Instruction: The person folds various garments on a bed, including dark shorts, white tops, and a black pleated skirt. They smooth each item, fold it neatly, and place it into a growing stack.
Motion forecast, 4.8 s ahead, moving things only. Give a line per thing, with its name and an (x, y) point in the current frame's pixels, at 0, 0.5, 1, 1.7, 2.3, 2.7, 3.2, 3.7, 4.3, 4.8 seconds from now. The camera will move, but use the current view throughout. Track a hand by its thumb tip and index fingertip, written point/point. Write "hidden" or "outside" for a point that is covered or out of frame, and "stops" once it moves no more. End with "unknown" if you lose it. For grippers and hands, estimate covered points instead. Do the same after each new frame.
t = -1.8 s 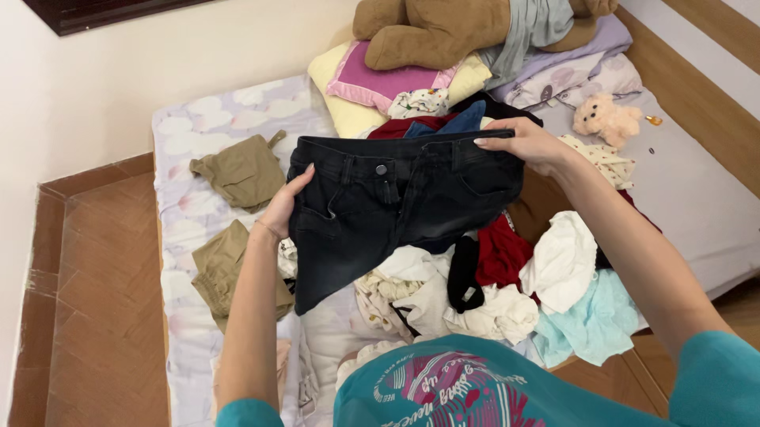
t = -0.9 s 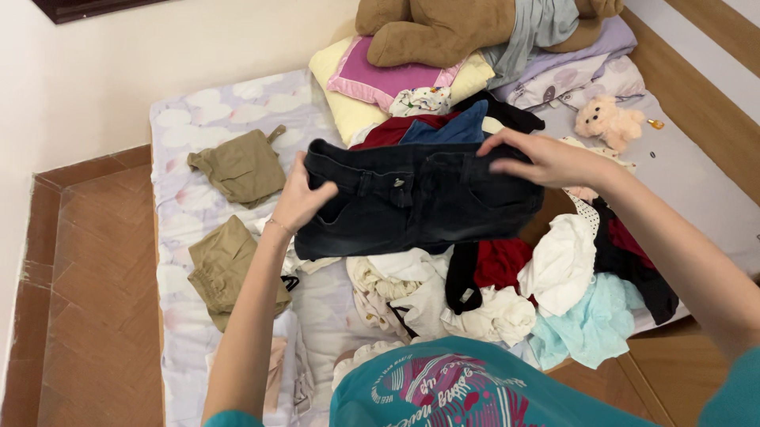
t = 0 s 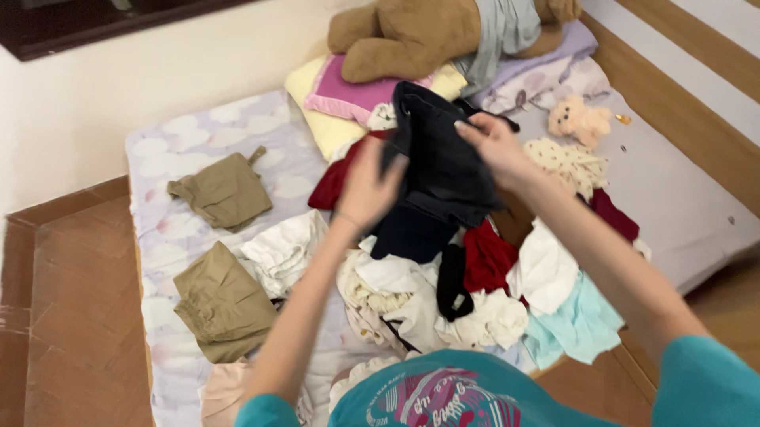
black denim shorts: (439, 154) (413, 203) (429, 177) (402, 167) (429, 217) (413, 230) (449, 257) (409, 204) (376, 197) (437, 253)
left hand: (398, 164)/(384, 141) (420, 232)/(407, 188) (386, 214)/(386, 202) (363, 228)/(363, 191) (341, 200)/(365, 208) (332, 221)/(362, 223) (340, 257)/(377, 246) (366, 232)/(367, 206) (348, 223)/(335, 201) (405, 275)/(389, 251)
right hand: (457, 127)/(454, 128) (426, 159)/(418, 139) (526, 81)/(466, 72) (458, 187)/(439, 168) (466, 143)/(460, 142) (445, 160)/(446, 166) (439, 186)/(433, 191) (405, 147)/(374, 149) (403, 187)/(388, 176) (466, 243)/(460, 249)

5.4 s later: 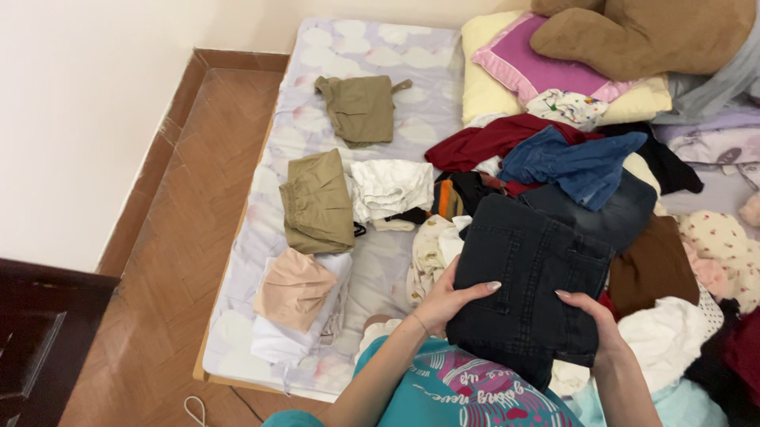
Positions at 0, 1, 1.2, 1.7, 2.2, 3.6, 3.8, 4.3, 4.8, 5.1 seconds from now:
black denim shorts: (531, 285) (557, 256) (521, 273) (483, 274) (450, 233) (368, 218) (379, 215) (384, 212) (392, 214) (360, 215)
left hand: (493, 287)/(486, 253) (495, 284)/(496, 270) (483, 271)/(481, 257) (457, 265)/(455, 251) (412, 235)/(410, 219) (333, 200)/(340, 204) (340, 196)/(348, 197) (343, 197)/(350, 197) (350, 201)/(351, 193) (326, 199)/(329, 198)
right hand: (565, 296)/(551, 298) (585, 277)/(567, 267) (556, 287)/(539, 284) (522, 276)/(502, 280) (492, 253)/(477, 257) (384, 223)/(386, 227) (394, 223)/(396, 224) (405, 222)/(408, 222) (412, 224)/(413, 224) (385, 226)/(382, 232)

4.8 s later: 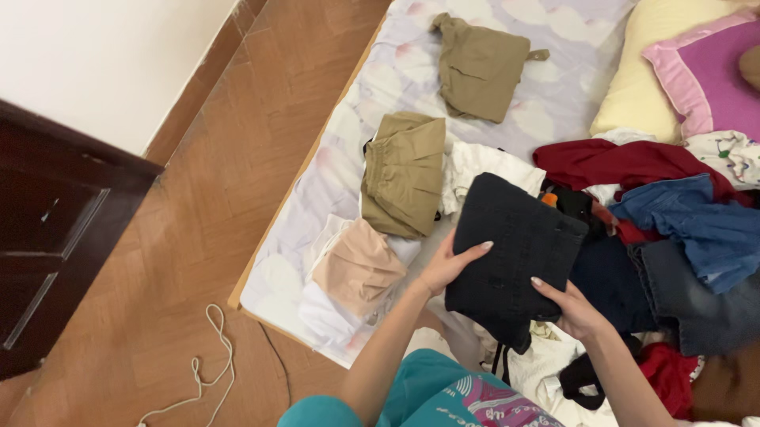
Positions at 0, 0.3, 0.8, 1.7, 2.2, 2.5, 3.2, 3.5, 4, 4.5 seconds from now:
black denim shorts: (513, 255) (471, 241) (430, 197) stops
navy blue garment: (614, 282) (614, 282) (614, 282) (614, 282) (618, 362) (682, 351) (591, 394) (579, 394) (588, 399) (587, 319)
left hand: (486, 246)/(481, 224) (452, 227)/(448, 215) (420, 185)/(409, 175) (632, 289)/(615, 268) (706, 346)/(692, 350) outside (667, 421)/(631, 381) (647, 421)/(620, 389) (635, 423)/(611, 399) (622, 319)/(614, 323)
right hand: (538, 281)/(531, 272) (503, 271)/(489, 267) (531, 311)/(514, 303) (663, 365)/(691, 358) outside outside outside outside outside (637, 365)/(635, 350)

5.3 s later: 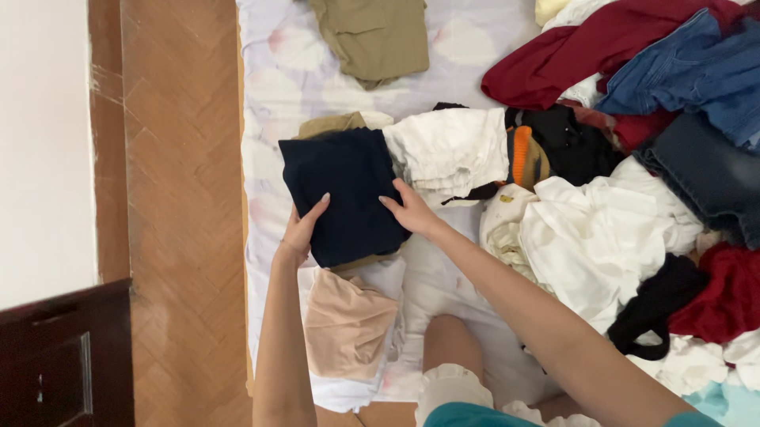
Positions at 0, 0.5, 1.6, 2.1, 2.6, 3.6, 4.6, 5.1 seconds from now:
navy blue garment: (342, 193) (336, 186) (366, 324) stops
white shorts: (594, 240) (594, 240) (594, 240) (594, 240) (714, 236) outside (758, 374) outside
left hand: (326, 198)/(315, 191) (324, 183)/(306, 178) (437, 236)/(414, 191) (600, 274)/(585, 204) (753, 257)/(713, 234) outside outside outside
right hand: (381, 200)/(386, 186) (372, 195)/(372, 180) (429, 293)/(433, 277) (669, 308)/(703, 288) outside outside outside outside

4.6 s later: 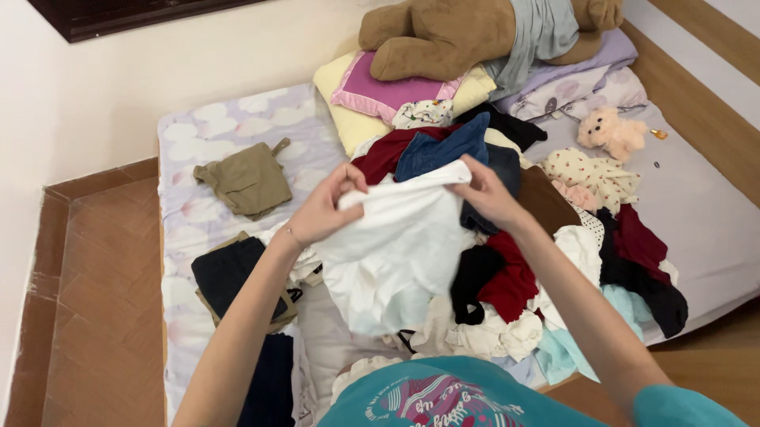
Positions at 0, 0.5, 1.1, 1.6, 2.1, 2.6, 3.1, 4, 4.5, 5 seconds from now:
white shorts: (394, 247) (445, 223) (429, 240) (405, 158) (418, 218) (405, 234) (401, 228) (378, 230) (416, 204) (415, 190)
left hand: (365, 213)/(363, 193) (409, 214)/(400, 208) (362, 204)/(349, 210) (343, 181)/(336, 178) (341, 195)/(329, 194) (396, 188)/(374, 192) (390, 191)/(373, 198) (387, 162)/(374, 169) (360, 174)/(334, 162) (355, 166)/(332, 146)
right hand: (449, 187)/(445, 180) (462, 191)/(460, 173) (498, 191)/(489, 186) (483, 156)/(488, 146) (486, 172)/(494, 166) (442, 183)/(446, 187) (461, 201)/(453, 194) (410, 194)/(398, 193) (477, 171)/(477, 163) (480, 151)/(496, 146)

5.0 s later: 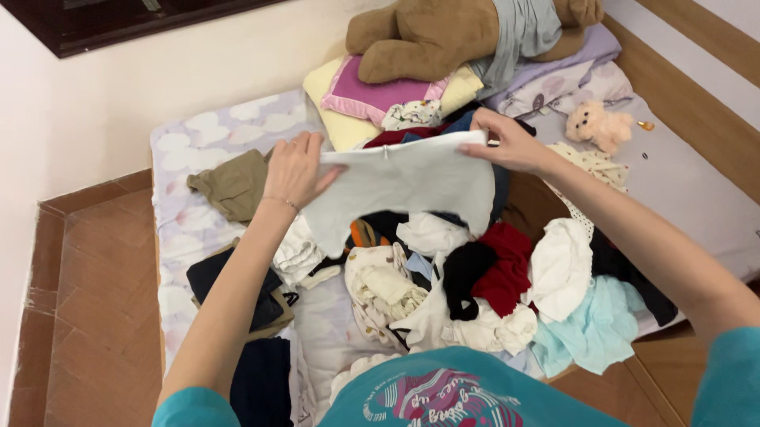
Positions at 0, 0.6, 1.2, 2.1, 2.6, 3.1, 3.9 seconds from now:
white shorts: (401, 187) (407, 219) (402, 252) (426, 183) (428, 252) (426, 261) (405, 253)
left hand: (342, 166)/(318, 147) (329, 200)/(314, 207) (408, 204)/(402, 200) (397, 217)/(403, 196) (411, 249)/(415, 247) (411, 270)/(370, 266) (392, 248)/(385, 237)
right hand: (463, 147)/(479, 141) (471, 173)/(492, 175) (419, 210)/(423, 195) (467, 201)/(447, 192) (452, 250)/(451, 252) (455, 266)/(455, 264) (433, 262)/(441, 257)

